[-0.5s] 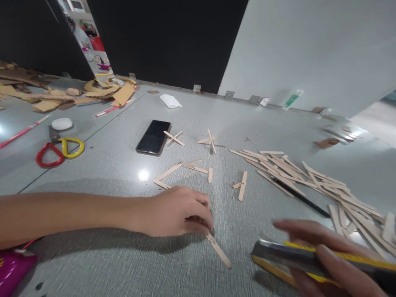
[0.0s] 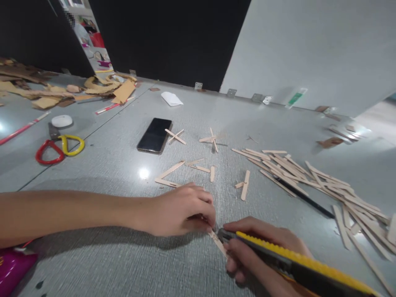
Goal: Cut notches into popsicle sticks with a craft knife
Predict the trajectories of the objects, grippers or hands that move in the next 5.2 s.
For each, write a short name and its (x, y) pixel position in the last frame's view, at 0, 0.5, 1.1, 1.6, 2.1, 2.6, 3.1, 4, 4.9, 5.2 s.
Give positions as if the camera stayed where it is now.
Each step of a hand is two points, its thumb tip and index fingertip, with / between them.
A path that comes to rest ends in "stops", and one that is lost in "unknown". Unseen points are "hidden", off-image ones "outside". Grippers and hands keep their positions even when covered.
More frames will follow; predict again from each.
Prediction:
yellow and black craft knife: hidden (283, 263) (284, 261) (279, 260) (269, 267) (274, 267) (275, 268) (282, 271) (279, 272) (279, 269)
left hand: (213, 231)/(209, 233) (212, 226)/(211, 232) (213, 225)/(212, 234) (210, 224)/(208, 228) (220, 219)/(229, 196) (217, 221)/(234, 205) stops

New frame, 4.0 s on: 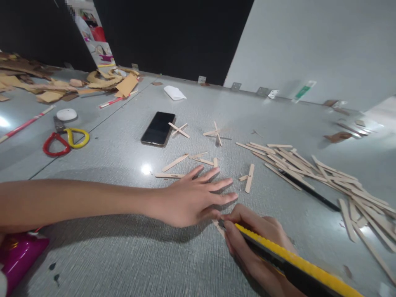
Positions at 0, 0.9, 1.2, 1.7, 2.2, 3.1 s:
yellow and black craft knife: (288, 259) (285, 259) (285, 257) (285, 256) (282, 253) (289, 257)
right hand: (221, 220)/(224, 234) (226, 225)/(225, 236) (225, 221)/(232, 241) (221, 219)/(222, 231) (227, 226)/(220, 229) (226, 228)/(227, 237)

